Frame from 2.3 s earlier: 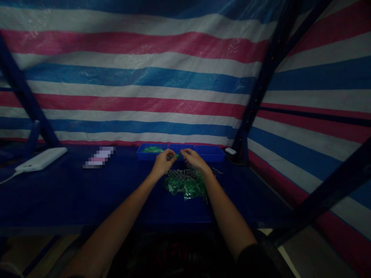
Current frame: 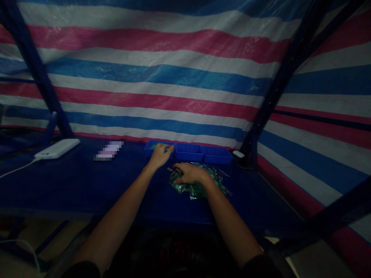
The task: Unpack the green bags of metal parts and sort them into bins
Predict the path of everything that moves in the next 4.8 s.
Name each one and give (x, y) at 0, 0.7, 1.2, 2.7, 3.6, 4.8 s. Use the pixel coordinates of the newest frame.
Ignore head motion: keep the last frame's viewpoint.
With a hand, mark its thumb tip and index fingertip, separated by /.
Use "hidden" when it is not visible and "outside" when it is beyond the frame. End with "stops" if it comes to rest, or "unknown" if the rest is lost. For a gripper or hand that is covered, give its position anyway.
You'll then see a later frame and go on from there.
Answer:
small bag of green parts: (177, 181) (182, 153) (186, 152) (180, 151) (161, 146) (161, 146)
small bag of green parts: hidden hidden hidden hidden (194, 168) (181, 150)
left hand: (173, 146)/(172, 148) (178, 147)/(185, 160) (181, 154)/(185, 151) (176, 146)/(178, 153) (190, 167)/(190, 169) (180, 153)/(181, 153)
right hand: (174, 185)/(171, 170) (187, 151)/(186, 150) (192, 145)/(185, 153) (187, 154)/(184, 151) (193, 169)/(199, 164) (187, 156)/(183, 155)

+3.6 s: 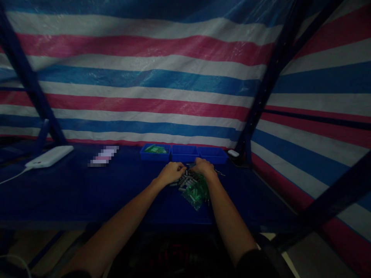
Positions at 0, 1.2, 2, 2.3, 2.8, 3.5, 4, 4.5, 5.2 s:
small bag of green parts: (190, 169) (177, 153) (174, 154) (181, 154) (166, 139) (163, 148) stops
small bag of green parts: hidden hidden hidden hidden hidden hidden (198, 168) (191, 154) (188, 154)
left hand: (186, 168)/(186, 171) (176, 155)/(176, 155) (173, 153)/(174, 153) (177, 159)/(182, 155) (199, 184)/(196, 174) (199, 175)/(195, 172) (197, 164)/(201, 163) (187, 157)/(191, 155) (183, 156)/(187, 155)
right hand: (190, 170)/(195, 165) (183, 158)/(179, 157) (177, 159)/(175, 154) (184, 149)/(181, 155) (168, 137)/(169, 129) (203, 153)/(203, 153) (200, 153)/(198, 155) (194, 152)/(195, 153) (192, 149)/(187, 155)

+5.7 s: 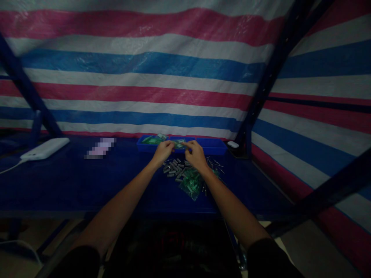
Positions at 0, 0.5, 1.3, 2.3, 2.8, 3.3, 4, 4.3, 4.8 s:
small bag of green parts: (179, 144) (184, 143) (162, 137) (159, 139) (159, 139) (159, 139) hidden hidden hidden
small bag of green parts: hidden hidden hidden (189, 148) (187, 146) (191, 143) (156, 138) (161, 138) (160, 138)
left hand: (175, 142)/(178, 146) (183, 148)/(185, 146) (176, 147)/(173, 142) (183, 150)/(188, 150) (185, 144)/(187, 145) (186, 143)/(189, 146) (155, 135)/(153, 135) (163, 138)/(160, 139) (178, 143)/(174, 140)
right hand: (185, 149)/(180, 145) (189, 144)/(185, 143) (199, 144)/(198, 144) (192, 145)/(192, 148) (196, 147)/(189, 145) (192, 144)/(188, 143) (188, 149)/(187, 147) (186, 150)/(186, 148) (189, 150)/(189, 148)

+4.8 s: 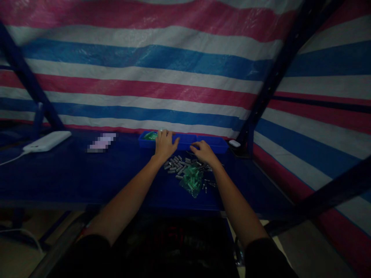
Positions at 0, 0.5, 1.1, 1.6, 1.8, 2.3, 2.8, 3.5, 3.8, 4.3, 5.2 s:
small bag of green parts: (194, 175) (190, 159) (189, 150) (184, 141) (190, 142) (180, 145) (189, 141) (177, 140) (165, 135) (163, 135) (161, 135)
small bag of green parts: (191, 185) (191, 185) (191, 185) (191, 185) (191, 185) (191, 185) (191, 185) (191, 185) (191, 185) (191, 185) (189, 159)
left hand: (179, 139)/(176, 137) (190, 164)/(190, 155) (188, 156)/(188, 152) (180, 141)/(182, 145) (184, 146)/(187, 143) (179, 139)/(180, 143) (188, 144)/(188, 146) (174, 137)/(175, 132) (166, 128)/(168, 128) (168, 137)/(168, 137) (187, 157)/(190, 156)
right hand: (190, 147)/(190, 145) (191, 146)/(190, 148) (190, 145)/(191, 145) (190, 147)/(186, 146) (193, 138)/(189, 145) (184, 148)/(181, 143) (190, 141)/(188, 144) (186, 146)/(180, 136) (188, 145)/(189, 133) (188, 144)/(190, 135) (189, 142)/(189, 142)

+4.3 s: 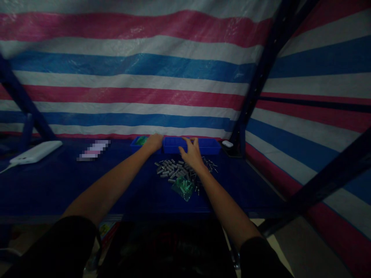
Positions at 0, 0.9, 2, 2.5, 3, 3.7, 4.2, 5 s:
small bag of green parts: (184, 188) (181, 161) (178, 144) (177, 147) (178, 147) (168, 148) (163, 147) (155, 137)
left hand: (161, 141)/(161, 140) (180, 160)/(183, 159) (180, 155)/(184, 148) unknown
right hand: (181, 147)/(182, 137) (181, 145)/(182, 145) (183, 140)/(181, 148) (181, 143)/(182, 151) (181, 144)/(182, 151) (173, 146)/(172, 152) (170, 149)/(166, 154) (172, 153)/(169, 153)

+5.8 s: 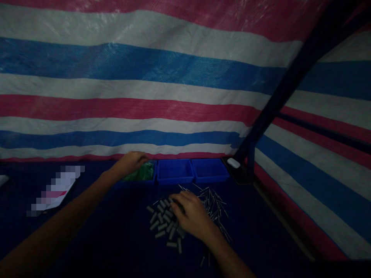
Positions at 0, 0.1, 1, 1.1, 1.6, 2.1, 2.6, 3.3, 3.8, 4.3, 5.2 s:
pile of thin metal pins: (213, 205) (213, 205) (213, 205) (213, 205) (205, 225) (207, 226) (202, 215) (201, 232) stops
left hand: (147, 160)/(149, 162) (146, 162)/(148, 165) (161, 216)/(164, 200) (166, 216)/(169, 198) (172, 208)/(179, 198) (156, 202)/(164, 195) (150, 197)/(151, 199) (166, 201)/(167, 193) (176, 199)/(176, 195) (177, 204)/(179, 206) (174, 201)/(174, 196)
right hand: (174, 204)/(168, 200) (175, 203)/(170, 198) (209, 196)/(209, 186) (204, 198)/(204, 186) (186, 193)/(186, 187) (196, 199)/(191, 189) (207, 237)/(204, 193) (177, 207)/(176, 199) (180, 200)/(184, 207) (184, 204)/(188, 211) (180, 203)/(178, 195)

